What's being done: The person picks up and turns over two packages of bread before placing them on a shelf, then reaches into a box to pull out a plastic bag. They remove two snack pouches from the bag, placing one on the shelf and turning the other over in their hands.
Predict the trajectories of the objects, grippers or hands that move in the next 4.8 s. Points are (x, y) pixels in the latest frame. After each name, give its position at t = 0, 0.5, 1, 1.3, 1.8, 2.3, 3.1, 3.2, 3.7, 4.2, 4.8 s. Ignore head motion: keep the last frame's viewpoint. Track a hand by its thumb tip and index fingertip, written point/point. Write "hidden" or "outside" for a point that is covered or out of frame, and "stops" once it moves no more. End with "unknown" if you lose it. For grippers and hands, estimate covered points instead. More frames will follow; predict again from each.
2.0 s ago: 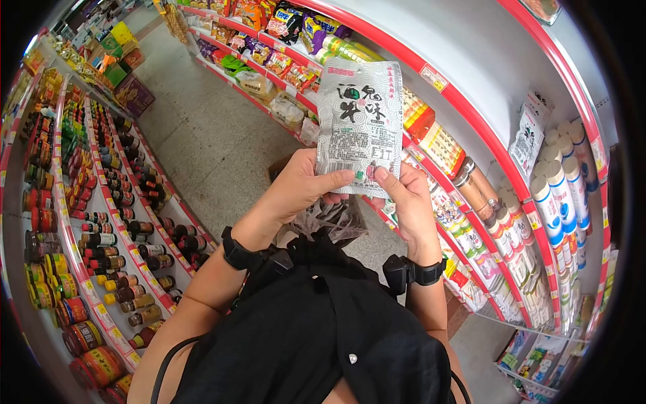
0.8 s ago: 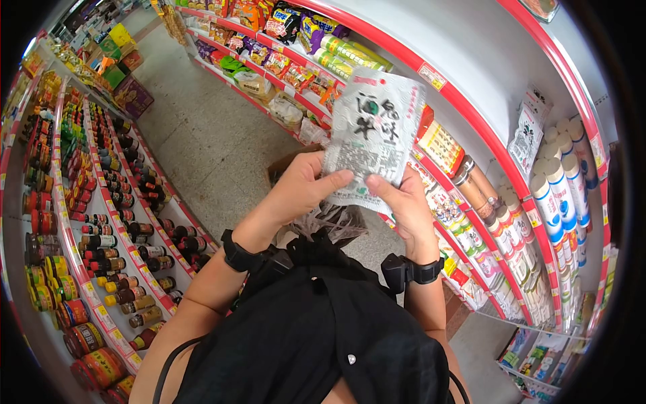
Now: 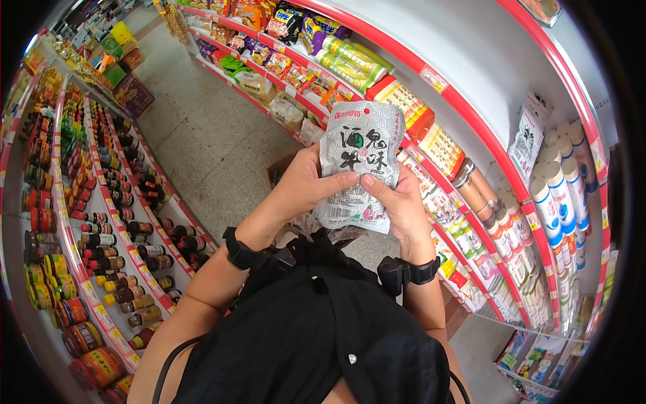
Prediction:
silver snack pouch with black calligraphy: (360, 165) (352, 166) (348, 166) (348, 166) (354, 165) (339, 167) (346, 160) (343, 160) (357, 168) (359, 160) (357, 160)
left hand: (357, 176)/(360, 153) (360, 187)/(363, 157) (353, 188)/(355, 158) (353, 188)/(355, 154) (351, 176)/(352, 153) (335, 149)/(341, 142) (347, 160)/(350, 147) (344, 155)/(347, 145) (356, 190)/(357, 165) (354, 194)/(357, 173) (347, 180)/(349, 163)
right hand: (366, 177)/(362, 157) (366, 175)/(362, 155) (359, 177)/(363, 170) (359, 178)/(367, 176) (358, 182)/(357, 165) (350, 181)/(348, 157) (354, 181)/(352, 156) (354, 181)/(352, 156) (366, 169)/(365, 147) (361, 177)/(360, 159) (357, 187)/(355, 166)

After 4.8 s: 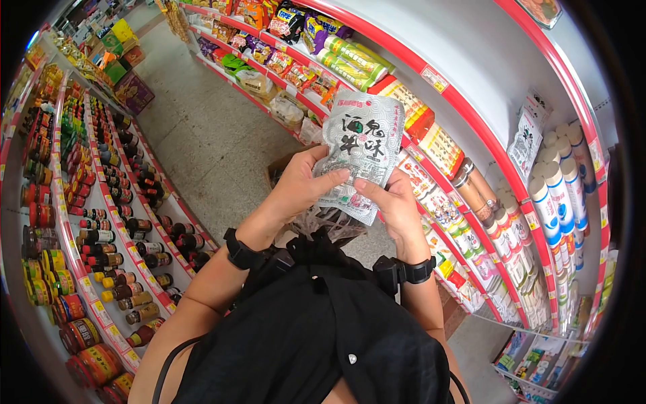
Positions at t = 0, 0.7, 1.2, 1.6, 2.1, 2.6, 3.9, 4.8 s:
silver snack pouch with black calligraphy: (359, 156) (349, 156) (348, 155) (304, 137) (406, 139) (542, 136) (534, 140) (536, 135)
left hand: (350, 174)/(352, 158) (331, 147)/(343, 145) (325, 144)/(340, 149) (284, 122)/(297, 140) (303, 130)/(306, 143) (306, 145)/(310, 157) (308, 162)/(311, 173) (305, 161)/(307, 173)
right hand: (359, 182)/(357, 162) (365, 172)/(357, 161) (385, 145)/(374, 140) (351, 127)/(338, 125) (431, 150)/(427, 153) (555, 151)/(552, 153) (508, 150)/(515, 150) (514, 141)/(522, 139)

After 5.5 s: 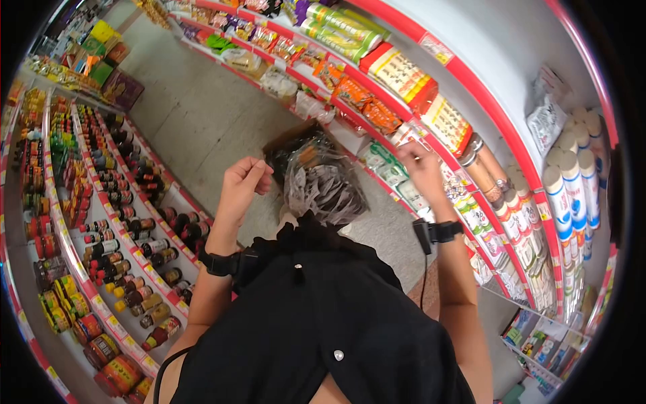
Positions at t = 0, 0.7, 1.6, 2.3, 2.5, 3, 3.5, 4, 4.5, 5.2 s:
silver snack pouch with black calligraphy: hidden hidden (290, 125) (266, 88) (253, 101) (259, 96) (260, 109) (290, 126) (292, 130) (300, 135)
left hand: (262, 162)/(269, 173) (238, 204)/(243, 212) (295, 163)/(268, 102) (220, 88)/(248, 79) (214, 86)/(239, 77) (214, 86)/(240, 80) (220, 97)/(246, 97) (300, 159)/(303, 126) (298, 173)/(305, 134) (300, 172)/(302, 137)
right hand: (403, 154)/(401, 152) (309, 195)/(314, 196) (357, 129)/(326, 112) (328, 118)/(321, 120) (325, 128)/(311, 133) (299, 155)/(296, 136) (299, 173)/(294, 133) (307, 136)/(303, 116) (303, 147)/(300, 120) (307, 139)/(307, 112)

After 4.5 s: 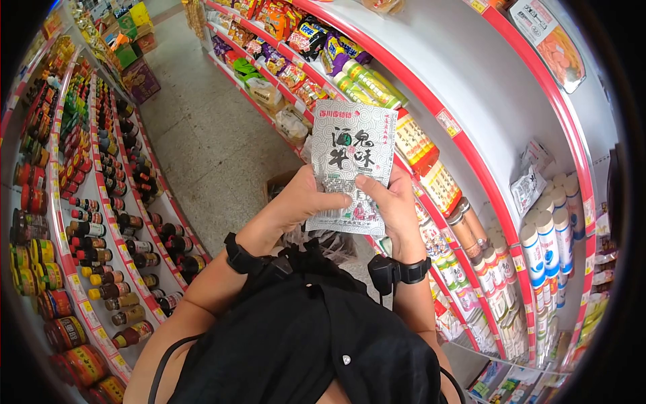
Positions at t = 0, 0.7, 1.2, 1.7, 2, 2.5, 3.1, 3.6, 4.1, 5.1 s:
silver snack pouch with black calligraphy: (350, 167) (356, 172) (357, 181) (355, 185) (351, 182) (353, 166) (363, 147) (360, 148) stops
left hand: (350, 200)/(357, 172) (350, 200)/(353, 174) (348, 197)/(353, 177) (348, 191)/(351, 172) (343, 184)/(347, 165) (344, 186)/(346, 163) (350, 186)/(352, 167) (351, 181)/(353, 163) (352, 184)/(354, 167) (345, 172)/(349, 159)
right hand: (357, 181)/(355, 161) (365, 176)/(365, 156) (356, 185)/(357, 167) (374, 172)/(370, 159) (350, 190)/(349, 170) (349, 194)/(349, 171) (360, 184)/(357, 167) (362, 177)/(361, 161) (360, 182)/(357, 165) (354, 184)/(352, 173)

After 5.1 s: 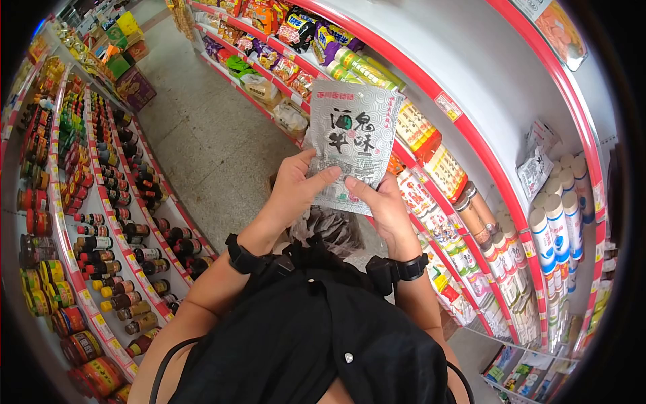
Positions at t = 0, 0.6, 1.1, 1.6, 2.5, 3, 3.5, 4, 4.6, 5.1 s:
silver snack pouch with black calligraphy: (351, 146) (350, 150) (347, 153) (374, 138) (342, 145) (340, 142) (342, 144) (340, 151) (348, 149) (351, 148)
left hand: (337, 170)/(341, 154) (337, 175)/(337, 163) (331, 167)/(336, 154) (331, 167)/(318, 135) (343, 188)/(345, 164) (344, 186)/(346, 165) (344, 189)/(345, 169) (342, 189)/(348, 175) (346, 197)/(349, 179) (344, 195)/(347, 178)
right hand: (348, 181)/(345, 170) (358, 177)/(350, 167) (358, 176)/(352, 162) (370, 163)/(372, 147) (363, 178)/(360, 166) (362, 178)/(359, 162) (361, 175)/(361, 170) (361, 178)/(359, 166) (357, 182)/(359, 159) (357, 185)/(355, 171)

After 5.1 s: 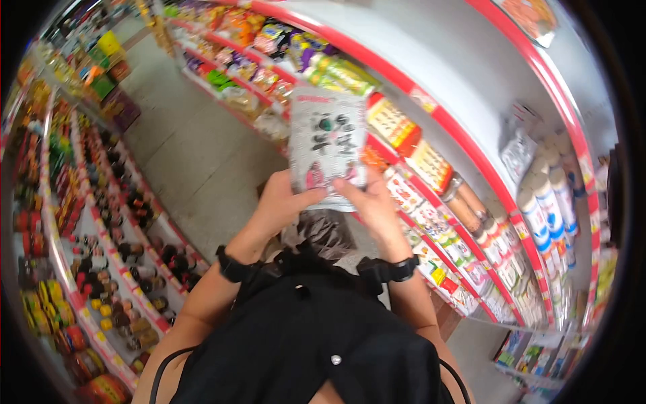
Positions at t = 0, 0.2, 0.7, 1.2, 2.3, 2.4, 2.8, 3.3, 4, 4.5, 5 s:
silver snack pouch with black calligraphy: (327, 147) (334, 151) (526, 152) (517, 155) stops
silver snack pouch with black calligraphy: hidden hidden hidden hidden hidden hidden hidden (301, 210) (316, 143) (316, 148) (279, 146)
left hand: (323, 193)/(326, 176) (331, 199)/(333, 181) (302, 186)/(308, 183) (312, 194)/(318, 193) (271, 210)/(276, 210) (263, 214)/(268, 215) (229, 236)/(233, 235) (240, 217)/(244, 217) (305, 155)/(304, 136) (301, 164)/(299, 142) (236, 147)/(240, 136)
right hand: (335, 182)/(332, 169) (347, 184)/(346, 168) (519, 170)/(524, 171) (515, 172)/(528, 175) (334, 214)/(335, 212) (321, 220)/(321, 218) (290, 221)/(293, 217) (314, 207)/(310, 209) (386, 146)/(368, 142) (350, 161)/(343, 150) (338, 166)/(339, 173)

